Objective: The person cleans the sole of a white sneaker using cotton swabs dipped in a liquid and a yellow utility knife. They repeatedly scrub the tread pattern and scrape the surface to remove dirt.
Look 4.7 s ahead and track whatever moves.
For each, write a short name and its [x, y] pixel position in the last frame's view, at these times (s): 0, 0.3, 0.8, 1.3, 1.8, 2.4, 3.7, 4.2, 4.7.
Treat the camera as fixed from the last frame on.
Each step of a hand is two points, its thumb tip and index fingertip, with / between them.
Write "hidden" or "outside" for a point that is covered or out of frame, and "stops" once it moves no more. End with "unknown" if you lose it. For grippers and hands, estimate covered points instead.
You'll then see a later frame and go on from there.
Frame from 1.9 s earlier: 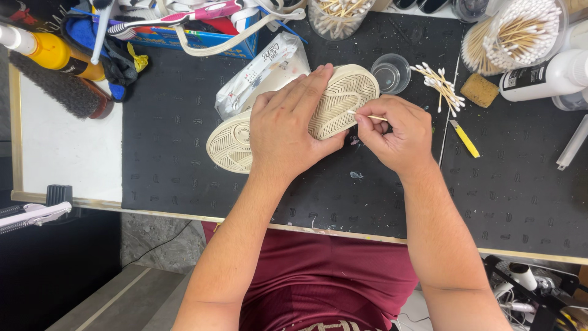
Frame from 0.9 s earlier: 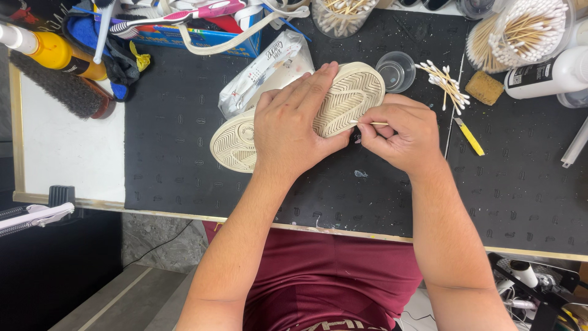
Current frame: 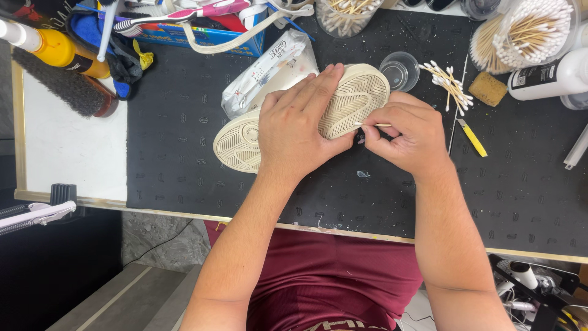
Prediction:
wooden cotton swab: [378, 125] [378, 125] [378, 124] [383, 123] [382, 117] [381, 117] [384, 124] [421, 54] hidden
right hand: [368, 128]/[371, 122] [369, 130]/[373, 123] [369, 126]/[374, 120] [371, 120]/[376, 119] [371, 115]/[378, 113] [370, 116]/[376, 114] [370, 125]/[377, 120] [411, 55]/[413, 55] unknown

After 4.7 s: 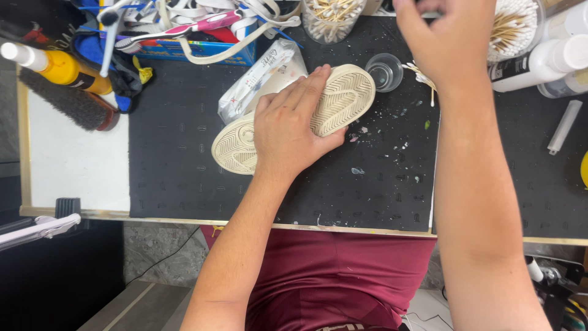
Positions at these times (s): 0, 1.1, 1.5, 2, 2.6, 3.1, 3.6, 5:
wooden cotton swab: hidden hidden [421, 84] [392, 69] [373, 109] [369, 113] [402, 75] [365, 114]

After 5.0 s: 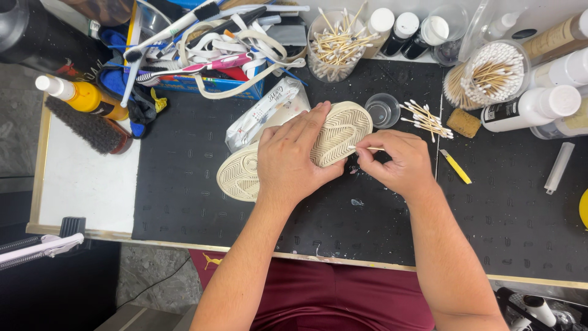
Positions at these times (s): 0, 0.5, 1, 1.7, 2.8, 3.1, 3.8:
wooden cotton swab: [369, 148] [367, 152] [367, 151] [370, 144] [374, 144] [372, 151] [404, 119]
right hand: [360, 149]/[364, 143] [357, 149]/[362, 146] [356, 149]/[363, 147] [360, 148]/[365, 143] [363, 145]/[369, 141] [361, 151]/[367, 147] [391, 110]/[395, 109]

